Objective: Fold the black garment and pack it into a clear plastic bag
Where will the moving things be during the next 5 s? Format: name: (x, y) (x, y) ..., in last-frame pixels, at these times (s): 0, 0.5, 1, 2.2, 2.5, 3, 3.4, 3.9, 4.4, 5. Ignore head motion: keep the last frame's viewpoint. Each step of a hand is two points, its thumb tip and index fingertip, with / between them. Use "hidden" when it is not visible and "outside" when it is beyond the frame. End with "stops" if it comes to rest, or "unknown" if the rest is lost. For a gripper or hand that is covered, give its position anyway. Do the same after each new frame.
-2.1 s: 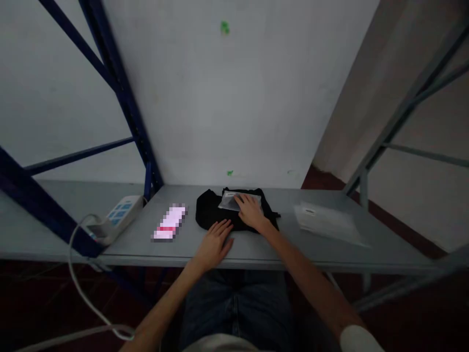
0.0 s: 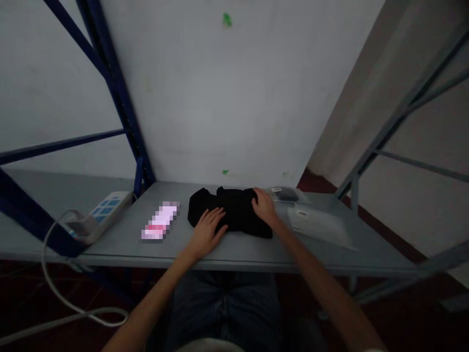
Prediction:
left hand: (226, 227)/(227, 214) (220, 190)/(220, 186) (220, 197)/(220, 190) (206, 200)/(209, 198) (202, 196)/(201, 195) (191, 211)/(202, 211) (187, 233)/(196, 231) (195, 209)/(196, 204) (197, 206)/(191, 205) (202, 197)/(196, 192)
right hand: (255, 199)/(253, 189) (253, 193)/(252, 187) (257, 198)/(256, 192) (274, 224)/(267, 222) (268, 225)/(262, 223) (274, 249)/(266, 243) (275, 248)/(269, 243) (274, 215)/(271, 215) (268, 206)/(264, 202) (204, 220)/(216, 205)

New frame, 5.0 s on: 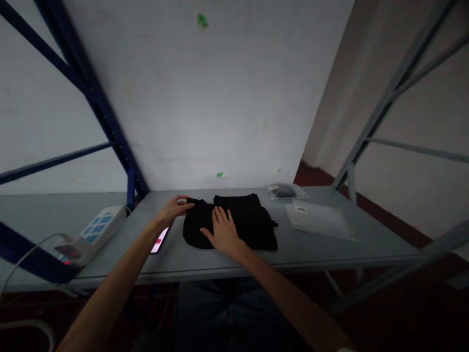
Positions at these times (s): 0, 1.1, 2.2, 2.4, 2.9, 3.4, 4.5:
black garment: (229, 223) (228, 222) (234, 219) (238, 217) (244, 218) stops
right hand: (201, 228)/(213, 210) (233, 228)/(234, 213) (217, 233)/(222, 218) (228, 232)/(232, 216) (257, 214)/(255, 219) (251, 219)/(251, 212) (296, 228)/(292, 223)

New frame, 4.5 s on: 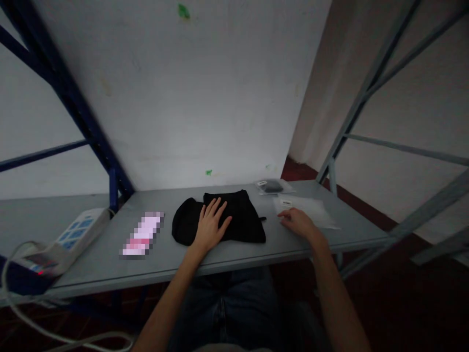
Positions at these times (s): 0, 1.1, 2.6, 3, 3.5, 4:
clear plastic bag with label: (305, 210) (244, 208) (229, 205) (229, 204) (224, 204) (216, 203)
left hand: (230, 218)/(229, 202) (228, 223)/(230, 214) (211, 217)/(214, 214) (213, 217)/(214, 213) (208, 218)/(208, 217) (209, 218)/(212, 214)
right hand: (283, 220)/(279, 216) (227, 223)/(222, 222) (257, 207)/(255, 207) (257, 207)/(253, 206) (246, 213)/(240, 209) (223, 212)/(217, 210)

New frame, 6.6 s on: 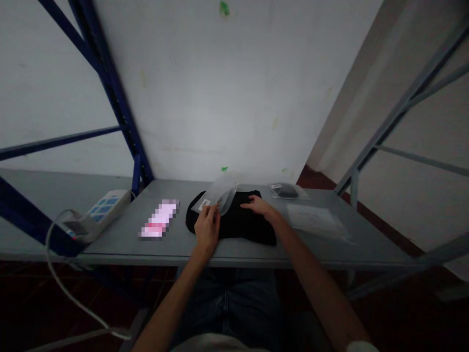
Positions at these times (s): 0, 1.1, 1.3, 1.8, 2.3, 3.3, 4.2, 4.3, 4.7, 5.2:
black garment: (240, 207) (237, 205) (231, 204) (223, 204) (224, 202) (232, 201) (233, 202) (232, 202) (234, 202) (235, 205)
clear plastic bag with label: (218, 195) (218, 200) (217, 199) (217, 205) (219, 202) (227, 202) (227, 203) (227, 202) (229, 202) (231, 204)
left hand: (217, 211)/(220, 205) (224, 215)/(229, 205) (224, 216)/(230, 206) (227, 218)/(234, 208) (226, 217)/(232, 208) (220, 211)/(222, 207) (244, 213)/(247, 210) (245, 212)/(246, 211) (248, 215)/(247, 214) (222, 216)/(225, 215)
right hand: (239, 206)/(242, 201) (239, 200)/(242, 191) (233, 200)/(239, 193) (226, 204)/(225, 200) (224, 195)/(224, 194) (251, 212)/(248, 211) (251, 213)/(247, 209) (251, 213)/(247, 208) (251, 213)/(247, 213) (254, 213)/(249, 213)

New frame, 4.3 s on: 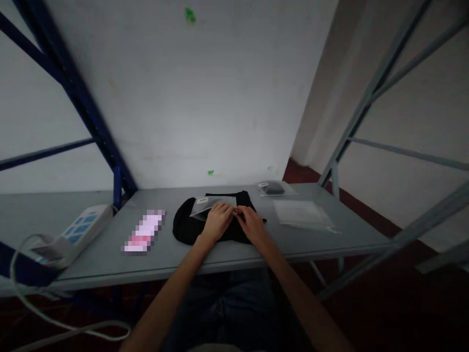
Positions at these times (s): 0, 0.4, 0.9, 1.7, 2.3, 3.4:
clear plastic bag with label: (214, 206) (216, 206) (218, 208) (220, 211) (224, 207) (220, 204)
left hand: (233, 214)/(234, 213) (236, 217)/(235, 216) (210, 220)/(213, 220) (198, 202)/(194, 210) (207, 199)/(205, 204) (205, 195)/(202, 197)
right hand: (238, 215)/(235, 210) (239, 215)/(235, 215) (242, 214)/(237, 215) (239, 200)/(242, 208) (246, 198)/(246, 199) (242, 193)/(241, 194)

